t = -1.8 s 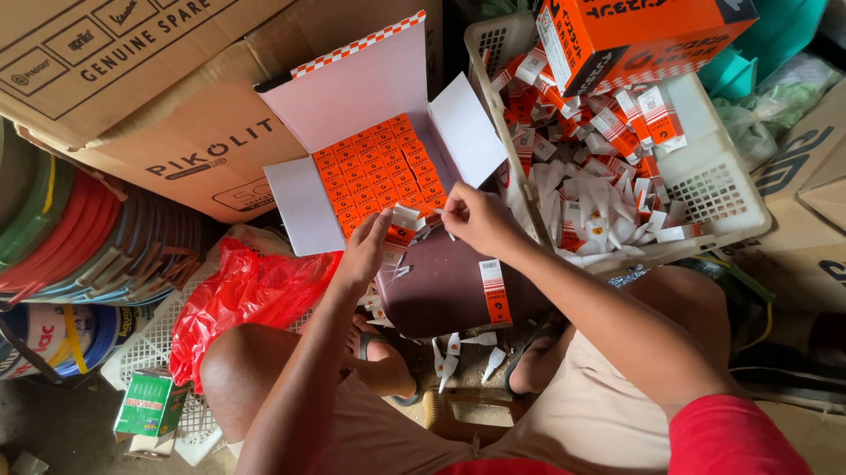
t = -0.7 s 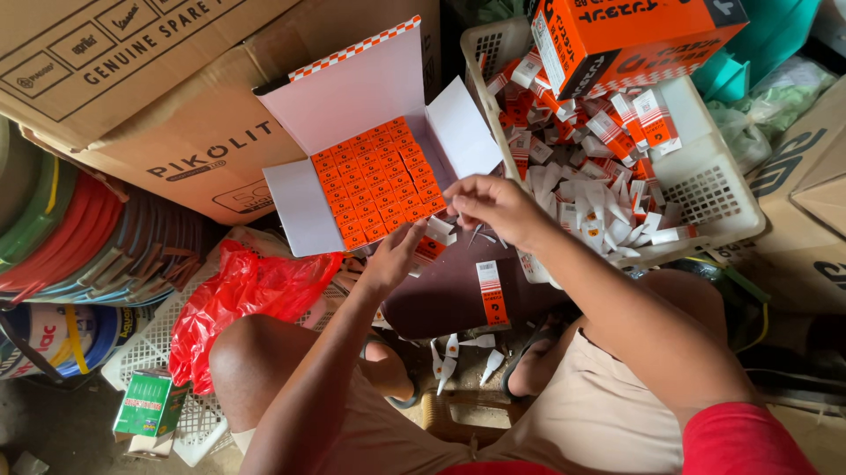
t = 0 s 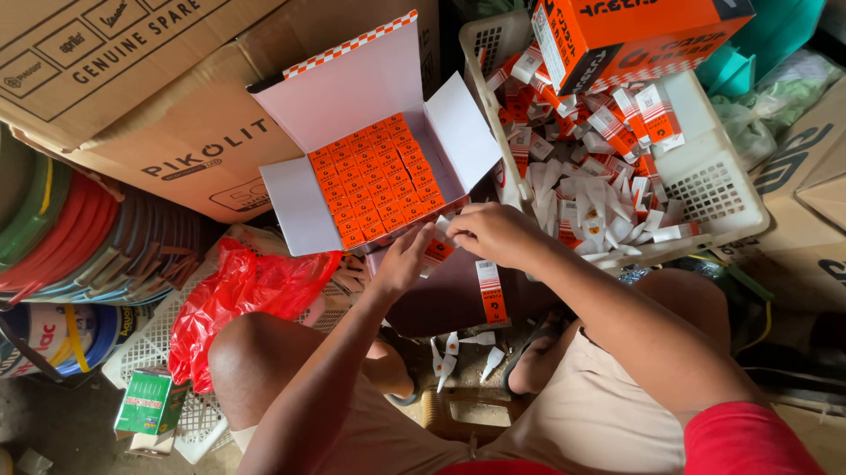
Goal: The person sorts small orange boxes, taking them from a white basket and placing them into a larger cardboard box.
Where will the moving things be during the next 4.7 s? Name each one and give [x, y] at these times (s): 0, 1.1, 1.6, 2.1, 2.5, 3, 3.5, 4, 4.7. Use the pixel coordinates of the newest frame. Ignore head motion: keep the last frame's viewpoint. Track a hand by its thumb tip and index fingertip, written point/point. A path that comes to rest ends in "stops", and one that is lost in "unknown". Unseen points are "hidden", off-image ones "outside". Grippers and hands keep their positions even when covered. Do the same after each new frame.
small orange glue box: [438, 247] [430, 235] [427, 239] [426, 251] [424, 254] [429, 253] [427, 251] [422, 252] [429, 226]
left hand: [444, 220]/[442, 224] [439, 199]/[428, 220] [416, 222]/[436, 226] [425, 229]/[438, 231] [424, 240]/[434, 244] [416, 230]/[440, 224] [414, 230]/[439, 223] [415, 228]/[432, 229] [430, 232]/[423, 216]
right hand: [459, 237]/[456, 237] [451, 234]/[436, 221] [447, 226]/[436, 213] [438, 225]/[425, 215] [437, 230]/[421, 221] [443, 233]/[421, 224] [439, 230]/[418, 222] [426, 235]/[413, 226] [435, 239]/[427, 217]

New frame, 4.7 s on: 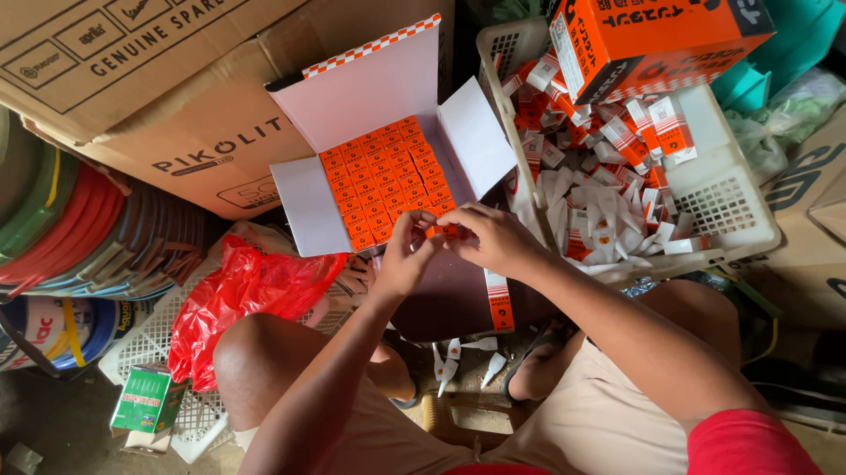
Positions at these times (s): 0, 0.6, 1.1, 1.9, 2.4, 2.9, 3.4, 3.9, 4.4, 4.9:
small orange glue box: [443, 231] [456, 125] [430, 124] stops
small orange glue box: [498, 301] [498, 301] [498, 301] [498, 301] [498, 301] [487, 286] [476, 276] [458, 264] [453, 253] [453, 263]
left hand: [444, 237]/[436, 220] [426, 249]/[408, 206] [428, 266]/[411, 207] [428, 268]/[412, 208] [425, 260]/[413, 208] [435, 265]/[433, 232] [467, 296]/[467, 266] [449, 257]/[441, 243] [439, 248]/[448, 236] [440, 248]/[456, 239]
right hand: [449, 244]/[441, 221] [469, 135]/[463, 114] [437, 115]/[440, 118] [437, 119]/[441, 119] [490, 222]/[489, 216] [479, 315]/[473, 284] [489, 287]/[478, 264] [470, 268]/[469, 256] [470, 263]/[459, 243] [524, 226]/[516, 216]

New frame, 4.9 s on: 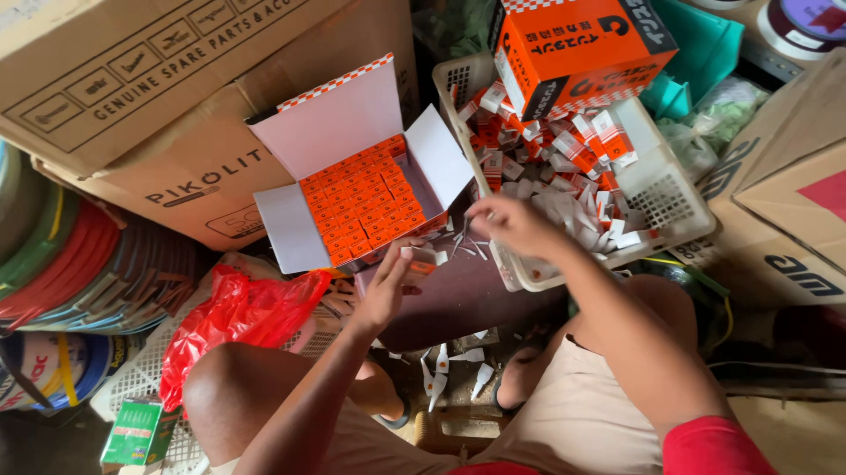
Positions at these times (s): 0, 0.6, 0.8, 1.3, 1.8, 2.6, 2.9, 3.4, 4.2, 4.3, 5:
small orange glue box: [420, 263] [410, 255] [409, 255] [421, 266] [430, 278] [391, 252] [373, 251] [373, 251] [405, 263] [405, 261] [415, 262]
white glue bottle: hidden hidden [541, 203] [489, 212] [438, 263] hidden hidden hidden hidden hidden hidden
thin white nozzle tip: hidden hidden hidden hidden hidden hidden hidden [457, 238] [425, 251] [422, 248] hidden
left hand: [407, 249]/[423, 241] [395, 247]/[413, 239] [393, 247]/[410, 237] [408, 252]/[427, 245] [418, 256]/[436, 252] [361, 235]/[399, 232] [344, 234]/[386, 237] [346, 237]/[382, 237] [392, 242]/[404, 247] [388, 242]/[404, 246] [403, 241]/[413, 250]
right hand: [480, 223]/[473, 216] [550, 217]/[552, 219] [559, 198]/[554, 199] [529, 209]/[519, 209] [456, 263]/[448, 254] [447, 252]/[447, 244] [460, 255]/[462, 240] [460, 252]/[464, 253] [416, 255]/[415, 248] [420, 251]/[414, 243] [414, 260]/[413, 242]

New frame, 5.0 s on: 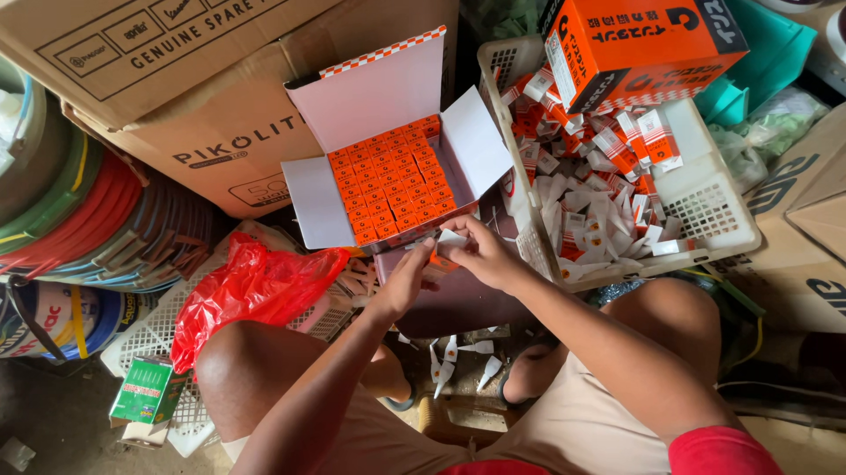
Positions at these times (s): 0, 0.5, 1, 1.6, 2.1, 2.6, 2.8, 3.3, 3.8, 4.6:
left hand: [439, 230]/[443, 238] [432, 244]/[442, 243] [435, 230]/[435, 240] [432, 236]/[441, 241] [449, 244]/[457, 257] [444, 236]/[439, 241] [449, 226]/[443, 232] [436, 232]/[433, 236] [438, 228]/[430, 235] [434, 236]/[428, 236]
right hand: [443, 249]/[442, 231] [461, 249]/[441, 229] [447, 242]/[431, 224] [449, 246]/[433, 232] [458, 245]/[446, 237] [451, 255]/[439, 240] stops

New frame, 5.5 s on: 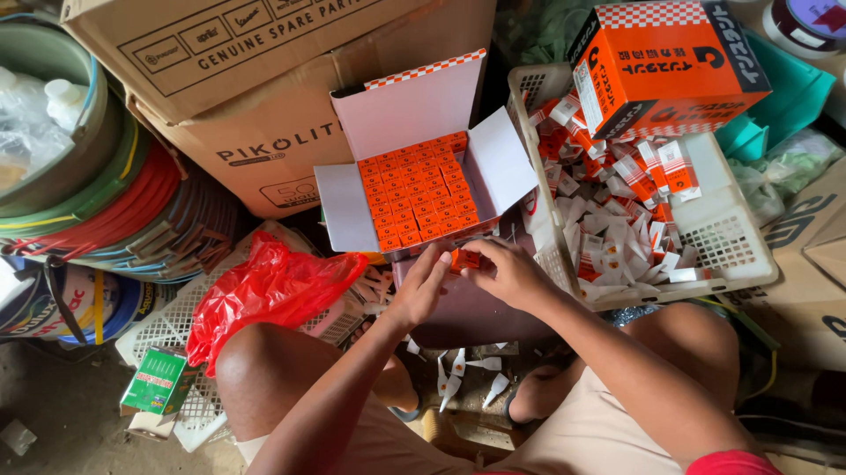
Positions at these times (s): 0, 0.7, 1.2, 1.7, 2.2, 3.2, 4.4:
small orange glue box: [468, 260] [474, 148] [466, 154] stops
left hand: [450, 251]/[457, 245] [432, 265]/[422, 236] [432, 268]/[421, 239] [432, 267]/[421, 238] [423, 262]/[420, 238] [458, 241]/[452, 219] [513, 260]/[498, 214]
right hand: [467, 269]/[462, 248] [485, 156]/[480, 144] [471, 144]/[472, 148] [471, 141]/[471, 145] [495, 169]/[493, 156] [585, 266]/[593, 238] [544, 211]/[539, 235]

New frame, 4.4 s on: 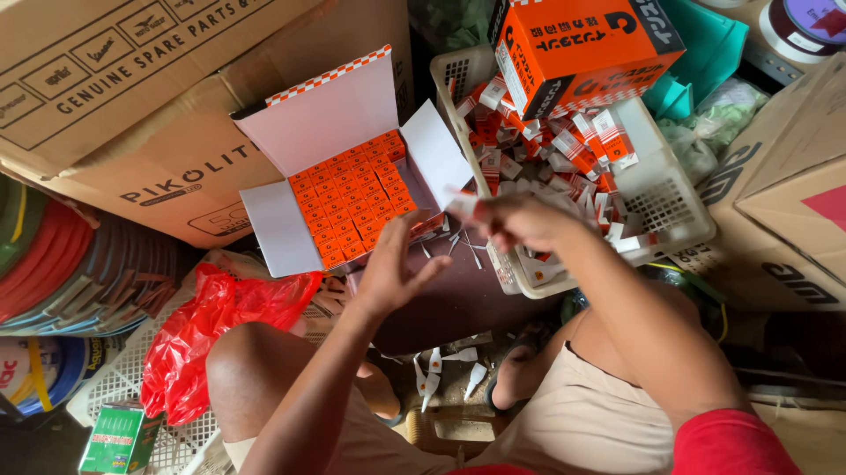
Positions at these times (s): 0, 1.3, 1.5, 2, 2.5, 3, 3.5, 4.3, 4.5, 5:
small orange glue box: [465, 206] [409, 238] [413, 236] [402, 244] [394, 244] [393, 244] [411, 255] [396, 257] [369, 244] [340, 240]
white glue bottle: hidden hidden hidden hidden hidden [528, 190] [462, 193] [403, 237] hidden hidden
left hand: [447, 258]/[426, 212] [396, 231]/[400, 209] [399, 233]/[410, 218] [381, 229]/[406, 228] [373, 228]/[396, 224] [373, 227]/[395, 221] [397, 235]/[415, 230] [383, 237]/[401, 232] [350, 229]/[374, 224] [321, 230]/[342, 221]
right hand: [475, 201]/[475, 226] [419, 223]/[417, 230] [424, 222]/[416, 230] [451, 201]/[443, 198] [505, 229]/[517, 225] [528, 192]/[528, 164] [466, 196]/[469, 174] [416, 232]/[413, 225] [420, 241]/[420, 235] [372, 294]/[371, 292]

